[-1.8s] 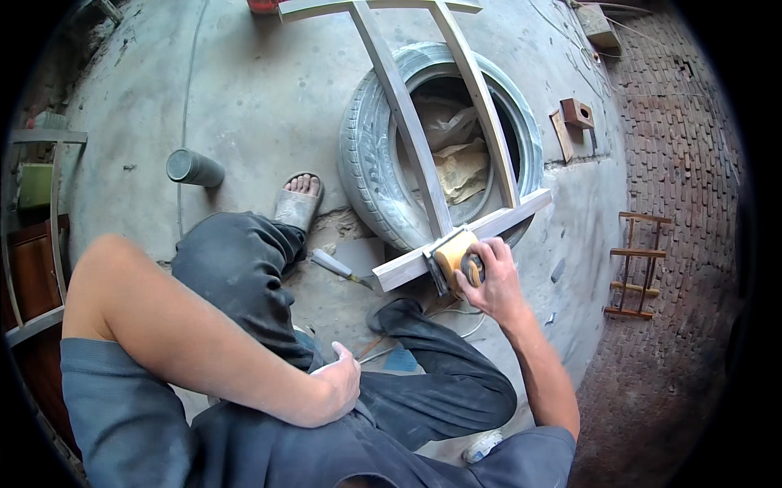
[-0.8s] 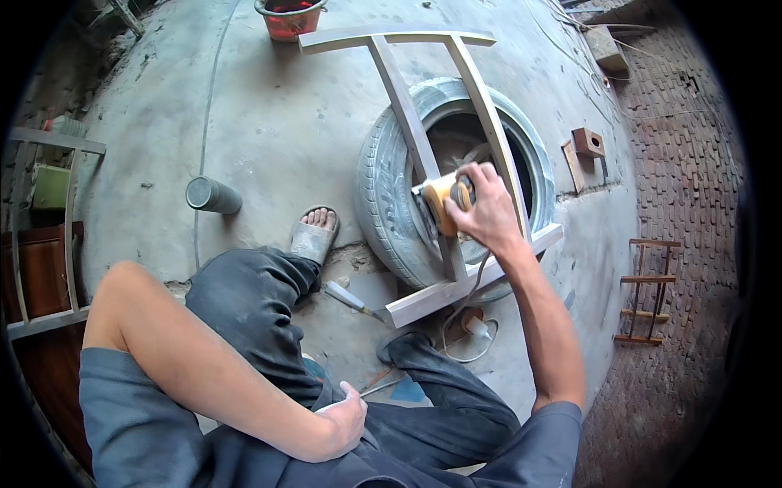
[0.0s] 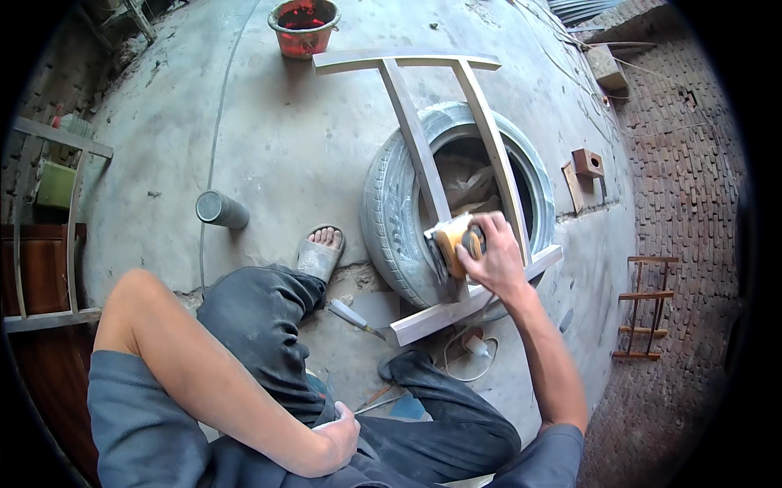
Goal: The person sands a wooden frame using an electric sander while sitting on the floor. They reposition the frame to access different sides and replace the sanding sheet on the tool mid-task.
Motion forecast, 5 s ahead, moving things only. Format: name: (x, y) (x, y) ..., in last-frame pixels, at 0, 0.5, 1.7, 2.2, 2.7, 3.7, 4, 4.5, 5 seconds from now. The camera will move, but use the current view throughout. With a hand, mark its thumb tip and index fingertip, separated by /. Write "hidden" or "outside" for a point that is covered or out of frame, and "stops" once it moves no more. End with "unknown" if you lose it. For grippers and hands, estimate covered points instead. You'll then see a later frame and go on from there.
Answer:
yellow electric palm sander: (455, 246) (422, 144) (442, 328) (524, 287) (499, 305) (391, 404) (375, 427) (378, 435) (379, 453)
worn white sanding sheet: hidden hidden hidden hidden hidden (398, 374) (390, 399) (401, 409) (402, 430)
left hand: (326, 449)/(336, 432) (328, 444)/(340, 426) (320, 433)/(334, 415) (322, 432)/(338, 417) (327, 404)/(328, 386) (380, 408)/(376, 382) (372, 429)/(375, 398) (378, 432)/(386, 399) (380, 455)/(393, 418)
right hand: (462, 247)/(472, 223) (426, 136)/(436, 111) (440, 342)/(456, 325) (530, 286)/(547, 273) (505, 307)/(529, 294) (377, 432)/(418, 432) (337, 456)/(383, 459) (343, 467)/(371, 469) (410, 457)/(422, 443)

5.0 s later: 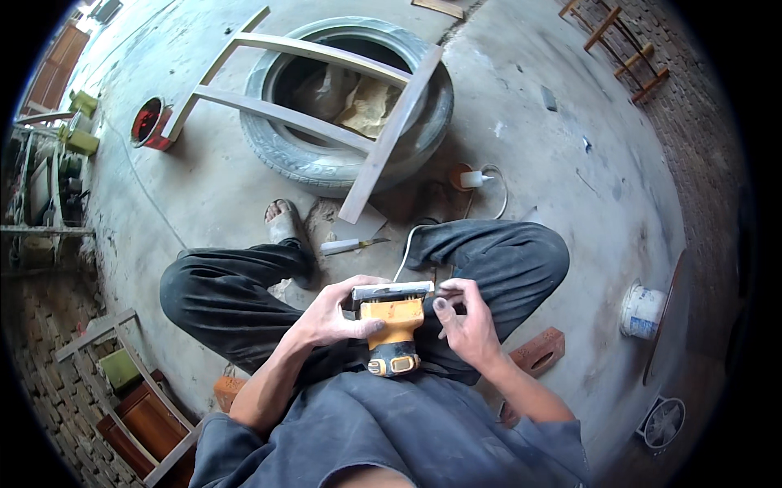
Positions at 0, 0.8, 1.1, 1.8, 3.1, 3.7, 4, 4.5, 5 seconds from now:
yellow electric palm sander: (392, 327) (392, 334) (388, 338) (387, 345) (393, 328) stops
worn white sanding sheet: (393, 288) (392, 297) (388, 301) (387, 309) (389, 290) (395, 286) stops
left hand: (382, 325)/(385, 285) (383, 339)/(386, 295) (377, 341)/(384, 299) (369, 335)/(386, 307) (372, 299)/(387, 297) stops
right hand: (428, 311)/(439, 291) (412, 326)/(426, 308) (407, 327)/(430, 325) (405, 329)/(438, 345) (428, 287)/(429, 283) (434, 283)/(434, 275) (434, 283)/(434, 280) (426, 283)/(431, 281) (434, 273)/(434, 272)

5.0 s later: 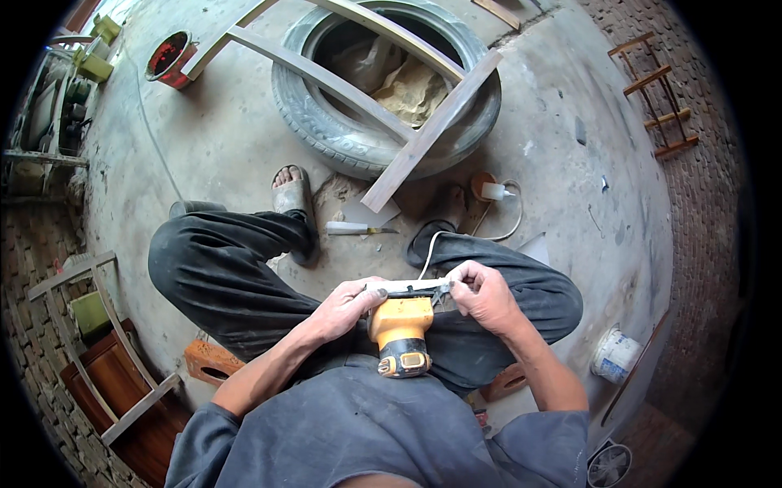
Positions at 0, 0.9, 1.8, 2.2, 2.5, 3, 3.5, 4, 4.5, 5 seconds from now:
yellow electric palm sander: (401, 327) (398, 329) (404, 332) (412, 332) (429, 337) (419, 329) (422, 334) (419, 334) (415, 339) (430, 359)
clean white sanding sheet: (370, 213) (365, 208) (456, 208) (470, 237) (487, 250) (447, 230) (419, 247) (449, 218) (431, 253) (453, 271)
worn white sanding sheet: (408, 285) (396, 286) (412, 273) (423, 286) (437, 289) hidden hidden hidden hidden hidden
blue square backing pad: hidden hidden (409, 287) (411, 283) (412, 280) (413, 274) (406, 274) (399, 273) (384, 270) (413, 285)
left hand: (382, 293)/(392, 297) (372, 287)/(386, 299) (384, 264)/(396, 282) (391, 273)/(381, 278) (420, 291)/(414, 295) (419, 316)/(419, 289) (418, 300)/(418, 293) (416, 303)/(416, 282) (410, 306)/(415, 280) (441, 310)/(445, 314)
right hand: (451, 284)/(451, 282) (385, 219)/(389, 205) (462, 246)/(439, 268) (475, 269)/(434, 285) (500, 287)/(461, 291) (474, 262)/(470, 250) (440, 290)/(438, 277) (470, 248)/(463, 243) (448, 286)/(441, 289) (493, 311)/(474, 303)

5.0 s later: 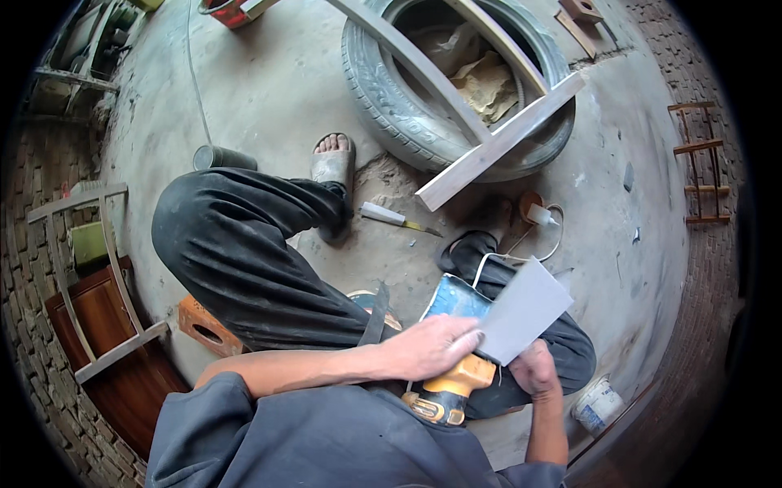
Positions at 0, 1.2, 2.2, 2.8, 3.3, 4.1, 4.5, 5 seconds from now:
yellow electric palm sander: (455, 383) (442, 359) (448, 369) (447, 368) (448, 368) (444, 367) (447, 368) (451, 375)
clean white sanding sheet: (522, 310) (469, 277) (485, 289) (483, 288) (484, 287) (479, 286) (481, 287) (494, 300)
blue square backing pad: (456, 301) (418, 286) (431, 296) (428, 296) (430, 296) (426, 292) (429, 294) (439, 303)
left hand: (481, 337)/(479, 338) (438, 307)/(442, 314) (450, 316)/(450, 320) (448, 316)/(451, 318) (450, 314)/(443, 328) (442, 305)/(442, 323) (447, 314)/(450, 320) (457, 328)/(465, 323)
right hand: (523, 344)/(505, 329) (463, 217)/(467, 215) (502, 339)/(502, 334) (496, 338)/(499, 334) (492, 339)/(495, 335) (493, 330)/(487, 333) (493, 331)/(487, 338) (493, 284)/(490, 279)

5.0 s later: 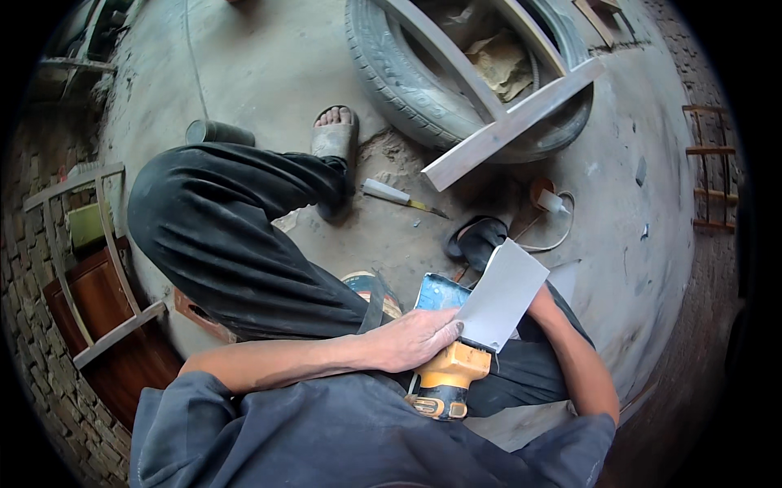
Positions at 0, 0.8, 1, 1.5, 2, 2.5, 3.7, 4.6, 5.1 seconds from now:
clean white sanding sheet: (501, 295) (485, 284) (483, 279) (494, 285) (495, 282) (495, 283) (494, 279) (493, 280) (486, 281)
blue square backing pad: (441, 295) (429, 288) stops
left hand: (459, 325)/(467, 318) (444, 316)/(450, 309) (441, 313)/(440, 310) (446, 318)/(447, 317) (448, 318)/(444, 323) (450, 319)/(450, 318) (449, 316)/(445, 321) (447, 316)/(444, 320) (442, 314)/(447, 311)
right hand: (499, 275)/(496, 269) (430, 220)/(432, 214) (513, 201)/(514, 199) (485, 332)/(481, 322) (473, 330)/(474, 321) (477, 328)/(481, 321) (467, 330)/(475, 323) (471, 336)/(470, 327) (513, 339)/(515, 328)

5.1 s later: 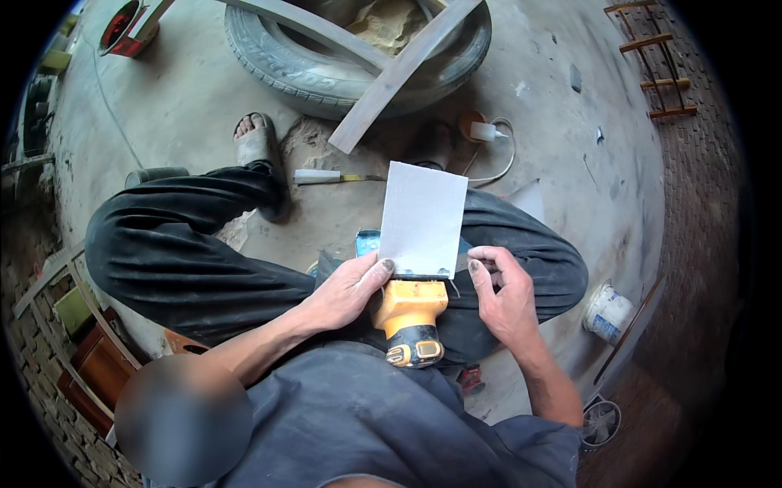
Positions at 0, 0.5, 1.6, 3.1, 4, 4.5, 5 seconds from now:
yellow electric palm sander: (412, 316) (406, 320) (385, 274) (374, 309) (382, 330) (385, 319) (387, 317)
clean white sanding sheet: (423, 220) (418, 225) (352, 174) hidden hidden hidden hidden
worn white sanding sheet: hidden hidden (419, 172) (368, 219) (384, 240) hidden hidden
blue square backing pad: (369, 243) (363, 245) (415, 186) hidden hidden (329, 222) (329, 222)
left hand: (387, 263)/(398, 262) (380, 266)/(394, 269) (322, 203)/(360, 200) (361, 287)/(365, 269) (368, 339)/(374, 283) (365, 334)/(372, 274) (375, 325)/(378, 277)
right hand: (472, 267)/(472, 256) (449, 287)/(424, 275) (390, 349)/(418, 309) (407, 286)/(409, 280) (401, 309)/(423, 316) (419, 293)/(430, 279) (430, 261)/(437, 254)

